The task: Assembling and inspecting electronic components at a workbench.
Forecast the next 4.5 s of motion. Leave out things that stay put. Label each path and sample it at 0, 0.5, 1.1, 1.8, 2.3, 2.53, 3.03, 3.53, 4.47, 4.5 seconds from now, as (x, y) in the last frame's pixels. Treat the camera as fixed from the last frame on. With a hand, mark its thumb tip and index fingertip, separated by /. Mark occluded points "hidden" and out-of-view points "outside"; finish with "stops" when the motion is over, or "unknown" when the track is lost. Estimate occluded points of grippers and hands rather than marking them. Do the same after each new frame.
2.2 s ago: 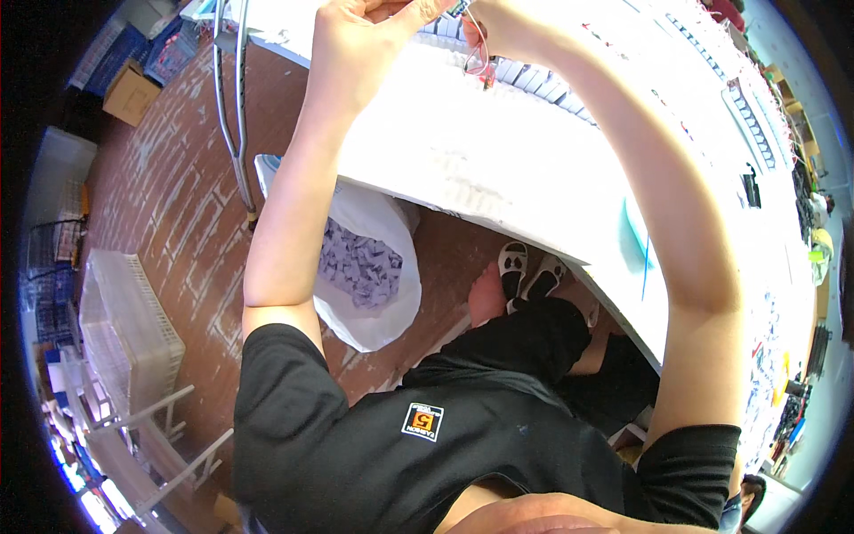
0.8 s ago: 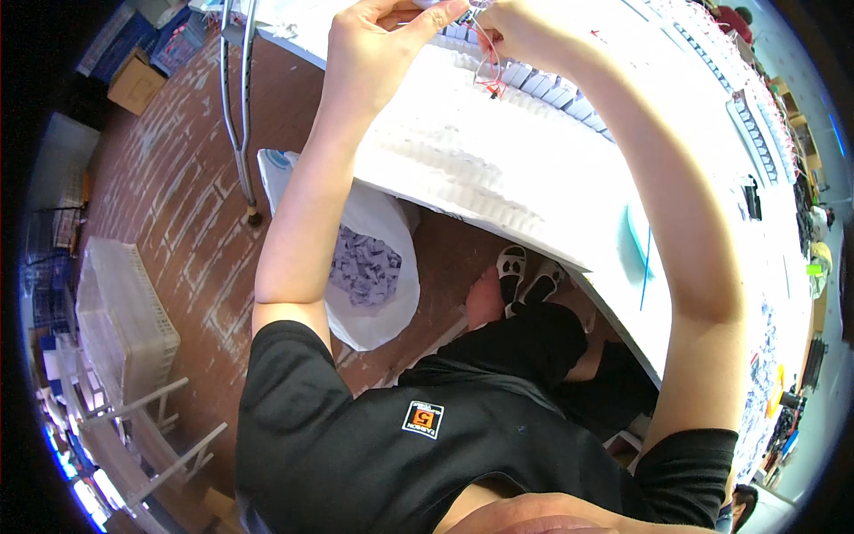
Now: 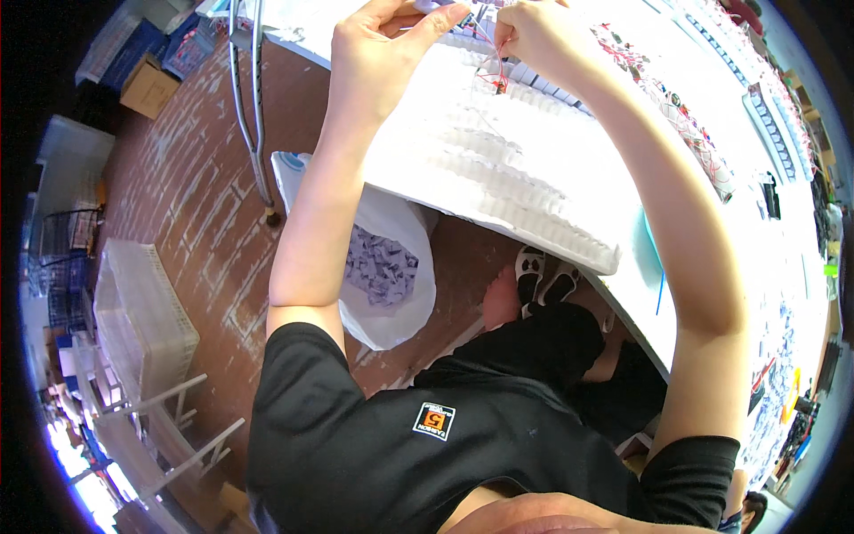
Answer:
small lavender plastic component with red and white wires: (460, 16) (462, 20) (483, 27) (477, 31) (481, 59) (484, 67) (471, 74) (432, 16) outside outside
right hand: (509, 50)/(511, 48) (520, 48)/(513, 48) (509, 44)/(508, 39) (509, 39)/(508, 39) (481, 20)/(481, 17) (475, 24)/(480, 26) (453, 36)/(460, 25) (469, 39)/(472, 23) (480, 9)/(489, 6) (479, 4)/outside

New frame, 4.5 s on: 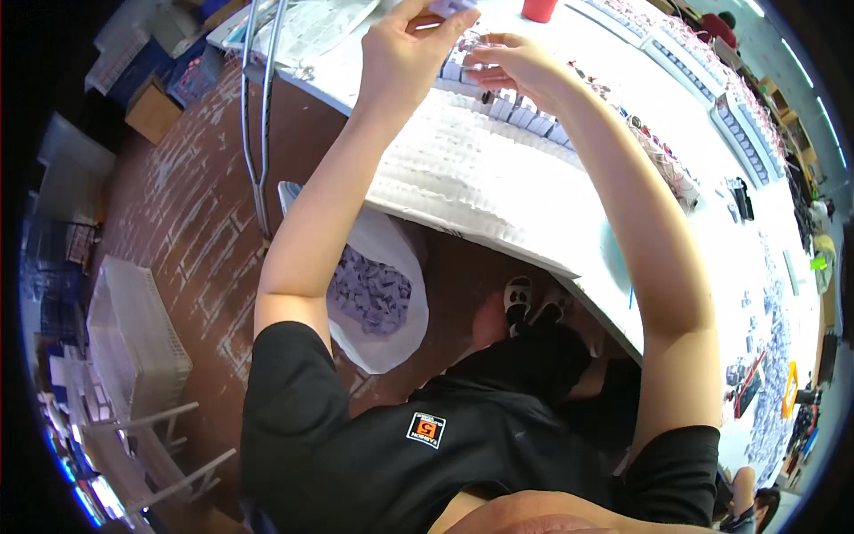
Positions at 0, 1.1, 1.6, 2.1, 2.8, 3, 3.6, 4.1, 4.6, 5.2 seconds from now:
small lavender plastic component with red and white wires: (454, 8) (478, 88) (477, 88) (480, 87) (475, 89) (472, 89) (476, 89) (476, 89) (476, 89) hidden
left hand: (471, 13)/outside (490, 92)/(466, 78) (492, 84)/(479, 72) (494, 82)/(482, 72) (477, 94)/(477, 75) (479, 93)/(475, 77) (466, 82)/(465, 52) (472, 96)/(478, 88) (476, 97)/(475, 91) (618, 262)/(638, 251)
right hand: (466, 51)/(476, 44) (538, 128)/(524, 107) (531, 299)/(514, 273) (545, 416)/(535, 394) (571, 414)/(570, 392) (566, 413)/(566, 391) (574, 419)/(574, 397) (572, 418)/(573, 395) (570, 422)/(571, 398) (619, 439)/(627, 421)

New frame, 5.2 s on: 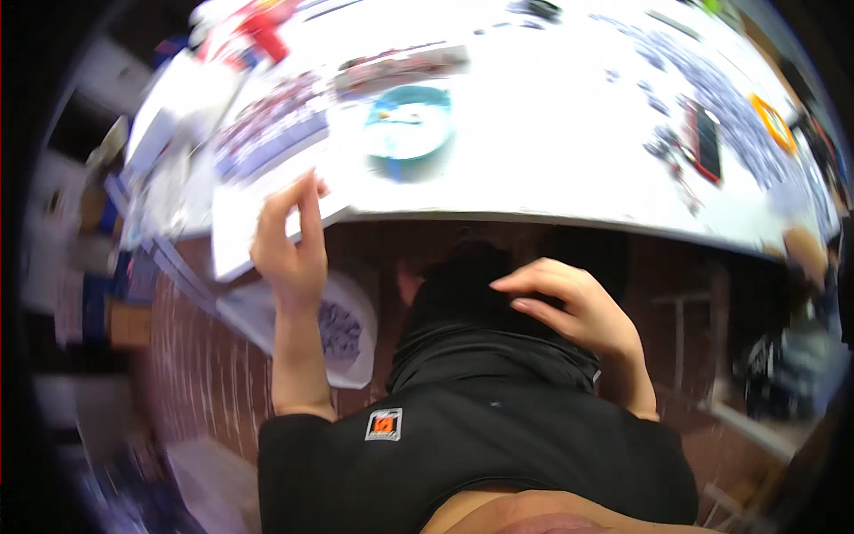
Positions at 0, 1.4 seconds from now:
left hand: (314, 190)/(309, 173) (474, 208)/(484, 193)
right hand: (519, 308)/(502, 287) (668, 113)/(668, 109)

